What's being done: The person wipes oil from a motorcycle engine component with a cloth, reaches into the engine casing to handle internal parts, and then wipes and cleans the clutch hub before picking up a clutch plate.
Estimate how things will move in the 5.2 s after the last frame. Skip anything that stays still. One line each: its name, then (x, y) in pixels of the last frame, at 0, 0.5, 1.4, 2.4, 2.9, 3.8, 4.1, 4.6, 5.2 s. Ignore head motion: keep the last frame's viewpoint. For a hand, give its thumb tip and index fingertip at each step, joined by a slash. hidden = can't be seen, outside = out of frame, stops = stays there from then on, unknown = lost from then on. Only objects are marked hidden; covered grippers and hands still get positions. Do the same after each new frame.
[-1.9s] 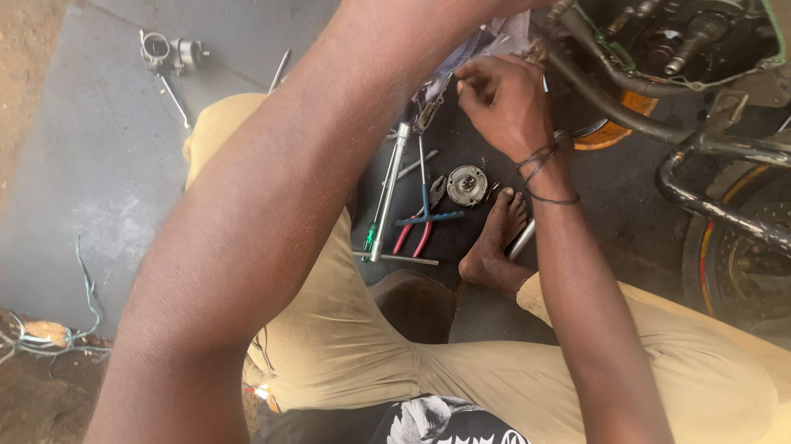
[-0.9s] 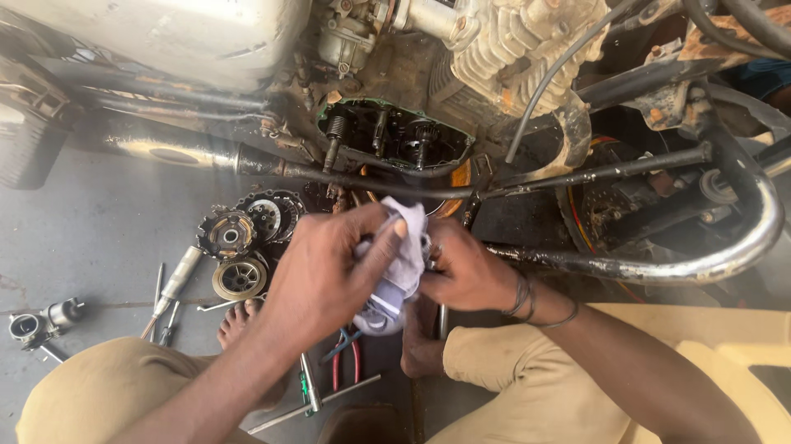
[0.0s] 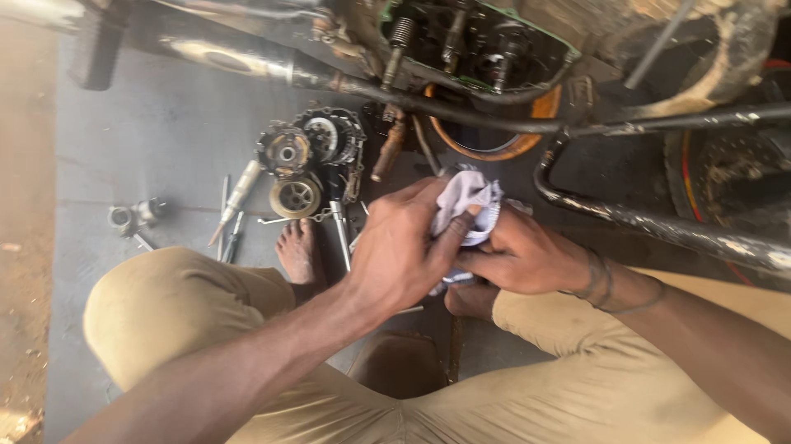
pale lavender cloth rag: (467, 216) (471, 237) (452, 277) (394, 318) (488, 228) (466, 222) (464, 270) (481, 297) (493, 280)
left hand: (470, 212)/(463, 189) (459, 185)/(459, 141) (471, 340)/(488, 312) (463, 257)/(448, 184) (465, 274)/(457, 188) (450, 233)/(452, 205) (452, 246)/(455, 229) (459, 278)/(468, 259) (473, 261)/(460, 240)
right hand: (453, 269)/(445, 235) (445, 315)/(440, 271) (476, 338)/(461, 286) (423, 282)/(411, 243) (492, 233)/(488, 197) (468, 241)/(462, 169) (480, 293)/(464, 214) (506, 284)/(502, 255) (521, 265)/(506, 220)

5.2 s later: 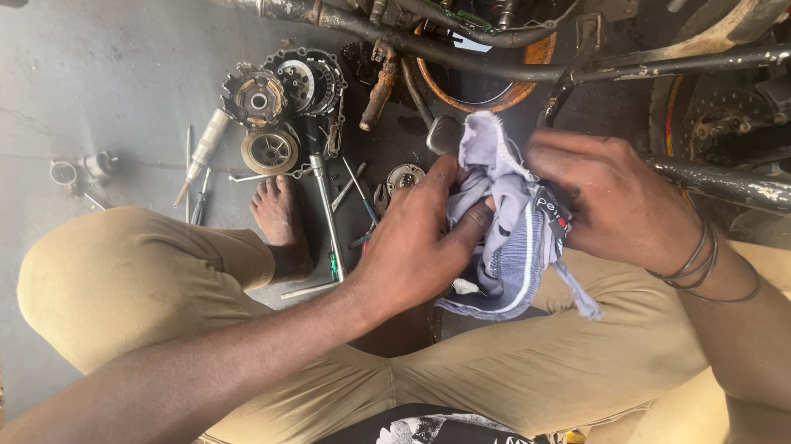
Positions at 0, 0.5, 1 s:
pale lavender cloth rag: (504, 228) (502, 205) (480, 232)
left hand: (487, 207)/(469, 186) (477, 227)/(465, 159) (448, 247)/(461, 218)
right hand: (532, 213)/(521, 164) (514, 219)/(490, 156) (451, 77)/(467, 60)

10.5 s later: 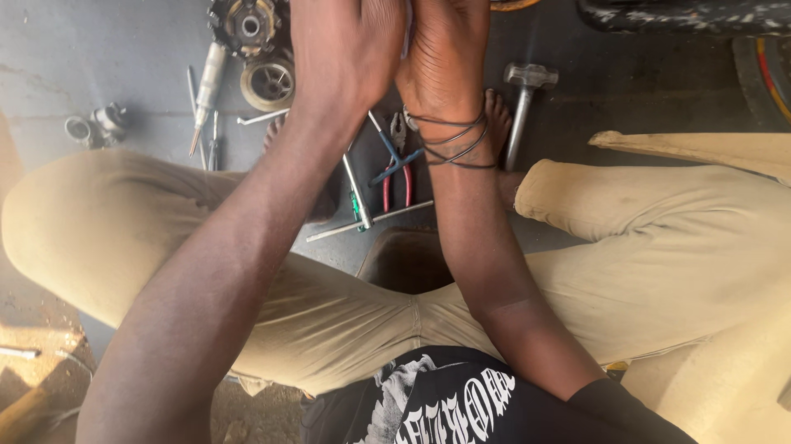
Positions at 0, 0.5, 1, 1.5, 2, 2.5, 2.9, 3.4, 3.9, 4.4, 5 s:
pale lavender cloth rag: (407, 27) outside outside outside outside outside outside outside outside outside outside
right hand: outside/(408, 2) outside outside outside (386, 50)/outside (364, 72)/outside (424, 58)/outside (409, 36)/outside outside outside (452, 7)/outside

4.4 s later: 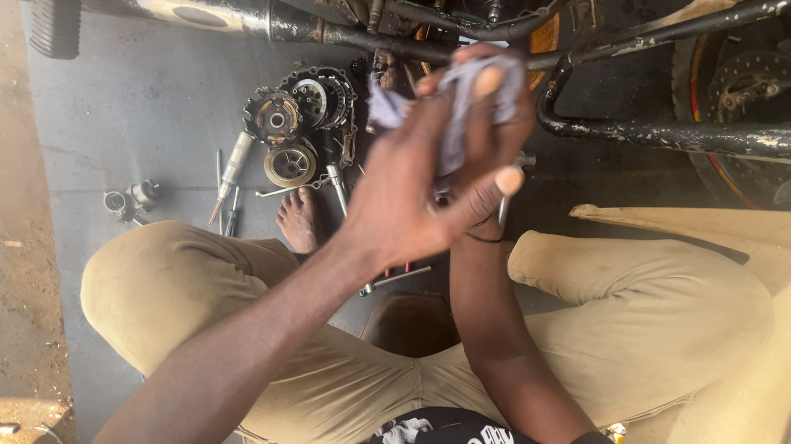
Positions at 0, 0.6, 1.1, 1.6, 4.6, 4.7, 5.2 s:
pale lavender cloth rag: (457, 105) (431, 111) (507, 112) (457, 124) (379, 271) (384, 263) (363, 220)
left hand: (513, 182)/(467, 95) (522, 194)/(474, 63) (500, 181)/(484, 103) (408, 179)/(422, 110) unknown
right hand: (463, 118)/(465, 62) (436, 145)/(432, 74) (489, 104)/(475, 31) (465, 97)/(442, 35) (388, 274)/(361, 241) (386, 258)/(374, 230) (361, 230)/(367, 206)

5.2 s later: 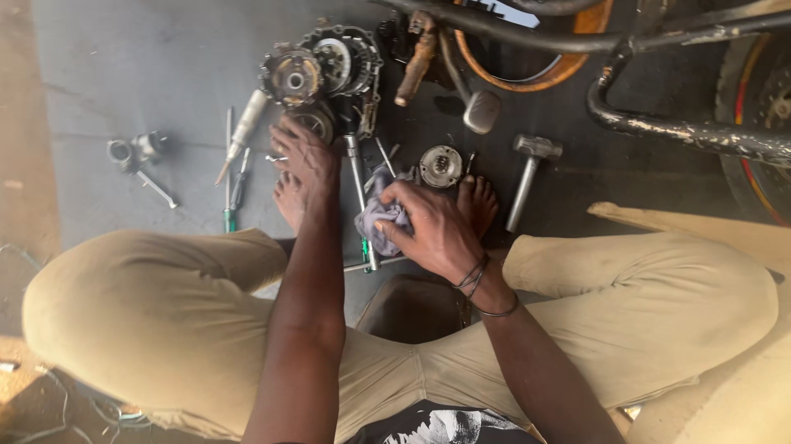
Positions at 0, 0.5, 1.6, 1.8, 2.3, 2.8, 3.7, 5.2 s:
pale lavender cloth rag: (383, 216) (389, 226) (515, 178) (545, 181) (482, 173) (479, 165) (483, 189) (482, 181)
splined metal clutch hub: (311, 123) (320, 126) hidden (569, 219) (467, 148) (421, 112) (471, 166) (426, 148)
left hand: (345, 143)/(281, 116) (339, 134)/(273, 110) (388, 166)/(346, 77) (436, 173)/(409, 90) (434, 214)/(434, 112) (374, 173)/(396, 107) (477, 232)/(412, 116) (377, 167)/(410, 115)
right hand: (379, 225)/(389, 202) (391, 219)/(393, 205) (570, 180)/(588, 129) (580, 210)/(632, 130) (473, 205)/(482, 164) (521, 213)/(511, 189) (462, 174)/(467, 145) (494, 185)/(517, 152)

